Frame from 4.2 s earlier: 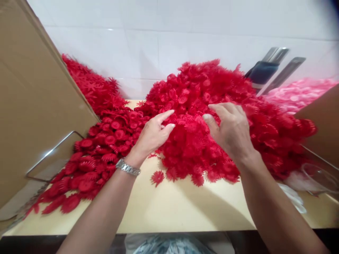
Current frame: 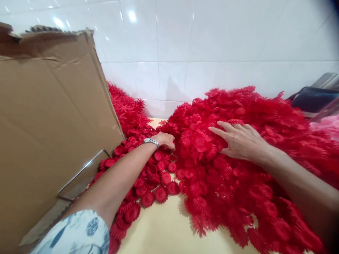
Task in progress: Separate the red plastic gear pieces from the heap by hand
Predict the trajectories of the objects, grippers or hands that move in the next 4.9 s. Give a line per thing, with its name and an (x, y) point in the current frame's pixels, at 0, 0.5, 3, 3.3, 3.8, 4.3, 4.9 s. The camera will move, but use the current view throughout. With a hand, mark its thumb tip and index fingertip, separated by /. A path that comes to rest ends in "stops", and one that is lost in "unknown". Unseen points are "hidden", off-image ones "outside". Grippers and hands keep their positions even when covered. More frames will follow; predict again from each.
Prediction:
left hand: (173, 147)/(173, 143) (171, 147)/(171, 142) (168, 193)/(172, 190) (166, 196)/(165, 196) (173, 195)/(172, 199) (173, 188)/(171, 197) (179, 177)/(179, 185)
right hand: (221, 146)/(210, 128) (215, 141)/(210, 131) (181, 169)/(183, 168) (190, 172)/(191, 173) (188, 192)/(186, 186) (190, 194)/(183, 182) (192, 160)/(189, 144)

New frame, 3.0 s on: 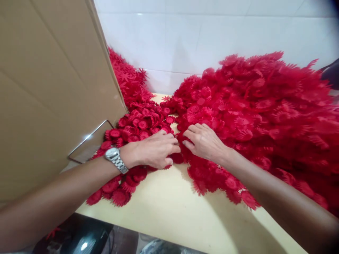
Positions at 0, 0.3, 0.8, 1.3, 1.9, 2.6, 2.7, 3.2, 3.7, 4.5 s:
left hand: (172, 160)/(175, 158) (170, 163)/(169, 163) (176, 163)/(175, 166) (177, 156)/(175, 163) (183, 147)/(183, 153) (186, 144)/(183, 151) (186, 145)/(184, 152) (191, 145)/(183, 151) (199, 162)/(191, 171) (190, 164)/(190, 173)
right hand: (185, 141)/(187, 141) (193, 145)/(194, 146) (191, 159)/(189, 155) (192, 162)/(186, 153) (197, 133)/(195, 117) (201, 111)/(196, 101) (207, 110)/(201, 100) (305, 199)/(291, 178) (265, 191)/(257, 178) (250, 93)/(241, 87)

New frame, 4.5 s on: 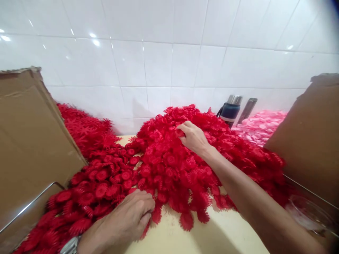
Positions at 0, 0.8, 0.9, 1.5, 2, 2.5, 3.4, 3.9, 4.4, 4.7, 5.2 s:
red plastic gear piece: hidden hidden hidden hidden hidden hidden hidden hidden (264, 239) (242, 243) (205, 235)
left hand: (147, 212)/(147, 224) (139, 209)/(141, 216) (138, 205)/(141, 209) (126, 214)/(128, 222) (129, 226)/(132, 234) (144, 233)/(157, 233) (159, 224)/(158, 226) (166, 226)/(164, 216) (169, 239)/(174, 232) outside (188, 220)/(193, 219)
right hand: (182, 135)/(177, 131) (172, 170)/(171, 166) (164, 202)/(163, 201) (152, 219)/(149, 224) (176, 141)/(170, 144) (175, 173)/(171, 174) (183, 193)/(177, 188) (198, 223)/(192, 210) (266, 249)/(259, 233) outside/(243, 242) (212, 248)/(207, 238)

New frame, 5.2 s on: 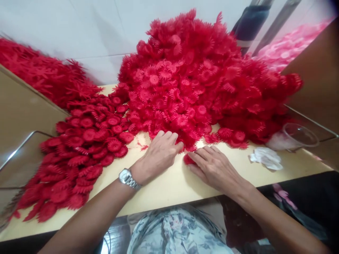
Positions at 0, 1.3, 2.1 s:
crumpled white tissue: (266, 158) (253, 153) (158, 157)
red plastic gear piece: (189, 159) hidden (127, 185)
right hand: (193, 166)/(191, 160) (258, 161)/(252, 156) (166, 161)/(163, 162)

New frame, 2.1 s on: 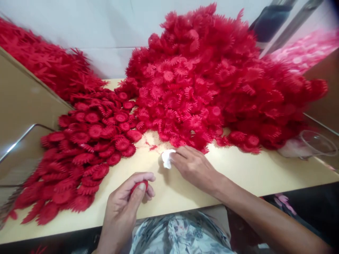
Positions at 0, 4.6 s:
crumpled white tissue: (168, 158) (270, 155)
red plastic gear piece: (139, 187) (198, 169)
left hand: (144, 182)/(151, 179) (204, 169)/(196, 155)
right hand: (177, 162)/(174, 164) (289, 157)/(284, 162)

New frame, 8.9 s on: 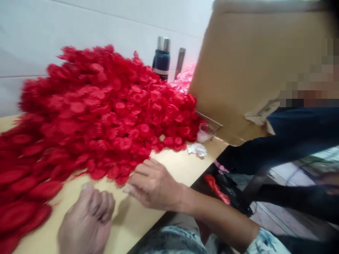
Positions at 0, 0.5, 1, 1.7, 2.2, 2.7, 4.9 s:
left hand: (97, 181)/(91, 211) (38, 190)/(67, 161) outside/(4, 170) outside outside outside/(3, 189) (60, 199)/(54, 194)
right hand: (126, 188)/(135, 187) (2, 198)/outside outside outside outside outside (34, 182)/(20, 166)

